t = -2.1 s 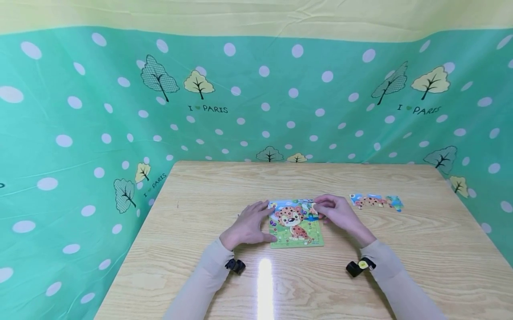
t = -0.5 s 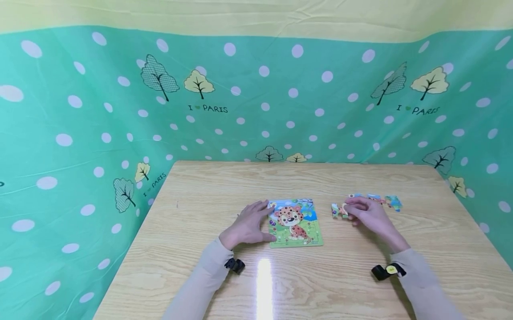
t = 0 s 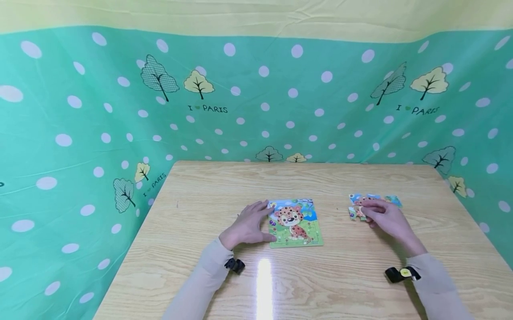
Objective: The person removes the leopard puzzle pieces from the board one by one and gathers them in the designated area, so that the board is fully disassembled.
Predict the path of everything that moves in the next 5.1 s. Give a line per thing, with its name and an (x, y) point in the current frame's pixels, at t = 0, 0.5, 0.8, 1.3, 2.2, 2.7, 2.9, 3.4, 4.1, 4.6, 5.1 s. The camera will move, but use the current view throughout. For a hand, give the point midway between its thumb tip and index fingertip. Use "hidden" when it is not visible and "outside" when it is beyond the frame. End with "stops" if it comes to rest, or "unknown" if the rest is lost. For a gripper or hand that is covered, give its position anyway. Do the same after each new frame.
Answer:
right hand: (360, 208) (365, 211) (365, 212) (365, 209) (323, 213) (295, 221) (290, 222) (289, 221) (290, 214) (290, 217) (296, 212)

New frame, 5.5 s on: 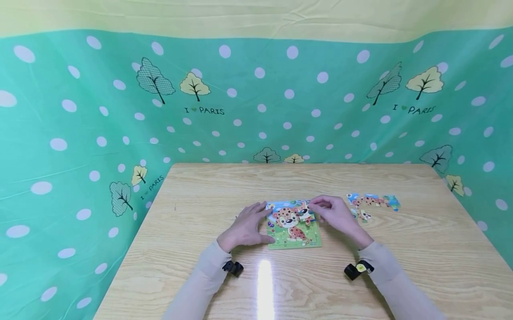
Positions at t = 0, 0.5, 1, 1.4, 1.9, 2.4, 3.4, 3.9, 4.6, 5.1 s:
leopard face center puzzle piece: (304, 212) (324, 212) (348, 211) (363, 210) (375, 211) (380, 214) stops
right hand: (307, 207) (327, 205) (352, 202) (368, 200) (380, 200) (387, 206) (384, 210) (366, 205) (305, 219) (295, 225)

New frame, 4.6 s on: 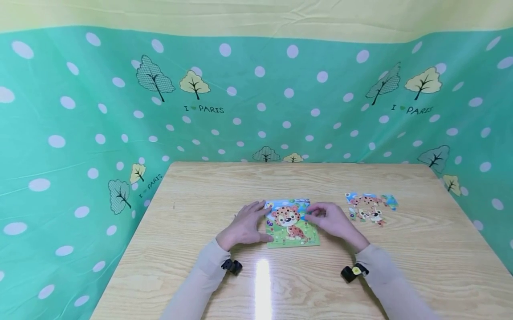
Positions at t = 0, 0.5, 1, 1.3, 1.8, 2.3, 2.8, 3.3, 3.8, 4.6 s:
blue and green edge puzzle piece: (305, 221) (305, 221) (307, 218) (307, 218) (302, 219) (303, 219) (308, 218) (316, 214) (332, 208) (374, 203)
right hand: (304, 218) (294, 223) (294, 222) (294, 221) (301, 219) (303, 217) (308, 214) (318, 209) (335, 203) (381, 197)

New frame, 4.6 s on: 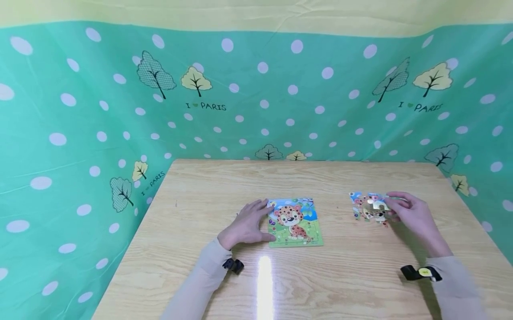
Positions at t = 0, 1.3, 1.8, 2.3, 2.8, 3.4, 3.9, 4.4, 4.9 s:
blue and green edge puzzle piece: (379, 204) (395, 216) (397, 217) stops
right hand: (386, 197) (409, 214) (390, 207) (361, 206) (342, 209) (326, 210) (307, 214) (292, 220) (281, 231)

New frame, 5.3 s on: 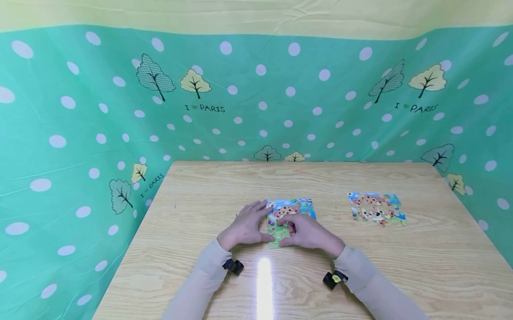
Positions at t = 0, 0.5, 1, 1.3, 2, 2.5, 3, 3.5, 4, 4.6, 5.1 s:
green grass corner puzzle piece: (279, 236) (279, 235) (279, 234) (279, 234) (278, 234) (278, 232) (284, 228) (297, 225) (307, 223) (326, 220) (342, 221)
right hand: (275, 237) (275, 237) (276, 238) (277, 238) (277, 232) (280, 228) (286, 225) (297, 222) (309, 220) (328, 216) (345, 216)

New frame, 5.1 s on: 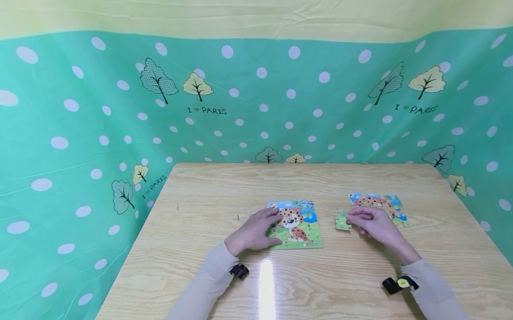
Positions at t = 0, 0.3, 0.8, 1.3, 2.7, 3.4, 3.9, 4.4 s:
green grass corner puzzle piece: (343, 221) (352, 223) (365, 229) (367, 234) stops
right hand: (347, 217) (356, 218) (368, 225) (370, 230) (313, 233) (290, 238) stops

